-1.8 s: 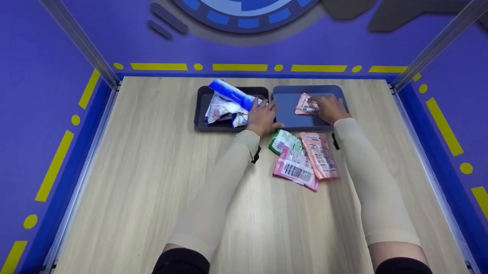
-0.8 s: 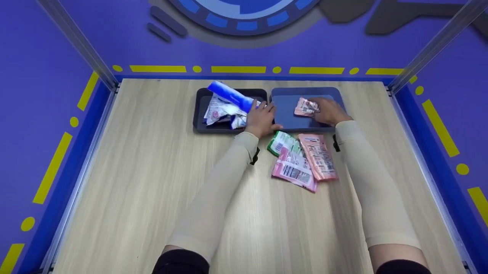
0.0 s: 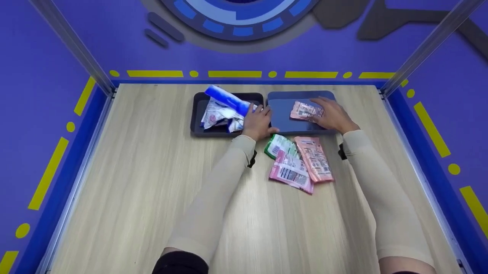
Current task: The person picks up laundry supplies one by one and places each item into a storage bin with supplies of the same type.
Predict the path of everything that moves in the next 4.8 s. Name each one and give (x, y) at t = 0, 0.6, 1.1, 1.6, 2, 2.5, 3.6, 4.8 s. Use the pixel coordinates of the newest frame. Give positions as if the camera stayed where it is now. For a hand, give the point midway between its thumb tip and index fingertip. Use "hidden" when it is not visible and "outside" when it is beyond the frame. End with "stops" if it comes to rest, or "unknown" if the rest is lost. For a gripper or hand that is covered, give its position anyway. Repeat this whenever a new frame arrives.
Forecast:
right hand: (313, 112) (319, 118) (320, 126) (319, 134) (317, 140) (316, 146) (307, 158) (313, 158)

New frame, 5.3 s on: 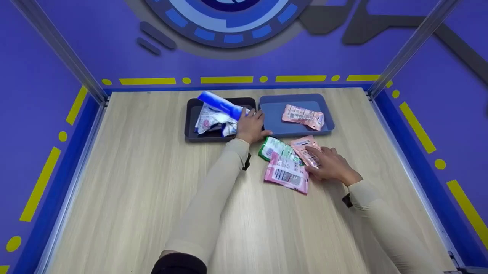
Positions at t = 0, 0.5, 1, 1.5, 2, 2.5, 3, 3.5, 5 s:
peach detergent pouch: (310, 156) (310, 156) (311, 156) (311, 156) (311, 156) (313, 156) (314, 156) (315, 157) (321, 154)
right hand: (308, 160) (308, 160) (308, 160) (308, 161) (309, 162) (311, 162) (312, 162) (315, 160) (323, 161)

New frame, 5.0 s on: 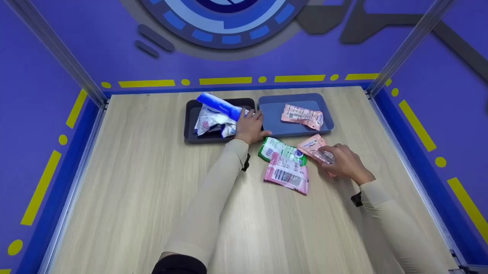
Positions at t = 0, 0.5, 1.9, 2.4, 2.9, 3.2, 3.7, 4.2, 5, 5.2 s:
peach detergent pouch: (321, 154) (322, 153) (324, 148) (323, 146) (320, 141) (318, 137) (317, 133) (313, 128) (304, 118) (302, 116)
right hand: (323, 161) (325, 159) (327, 155) (326, 152) (325, 148) (323, 144) (321, 142) (318, 136) (309, 127) (307, 126)

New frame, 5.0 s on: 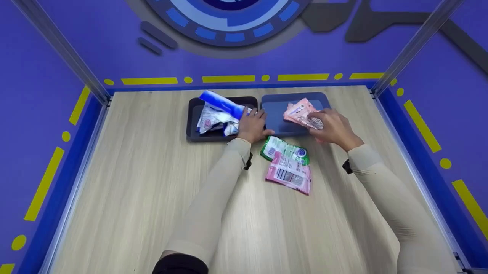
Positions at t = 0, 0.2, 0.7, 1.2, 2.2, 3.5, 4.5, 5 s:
peach detergent pouch: (307, 117) (305, 116) (301, 113) (295, 111) (287, 109) (281, 110) stops
right hand: (312, 127) (310, 126) (306, 123) (301, 121) (293, 118) (286, 118) (283, 118) (282, 119)

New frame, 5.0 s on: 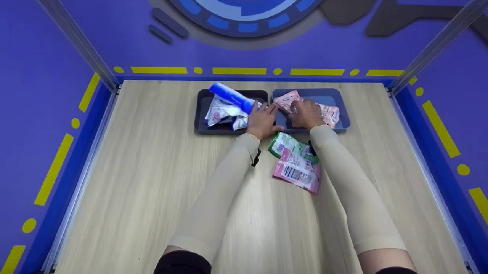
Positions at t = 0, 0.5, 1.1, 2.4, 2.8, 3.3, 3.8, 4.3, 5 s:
right hand: (293, 115) (292, 116) (290, 116) (294, 114) (295, 119) (293, 129) (288, 146) (288, 165) (290, 176)

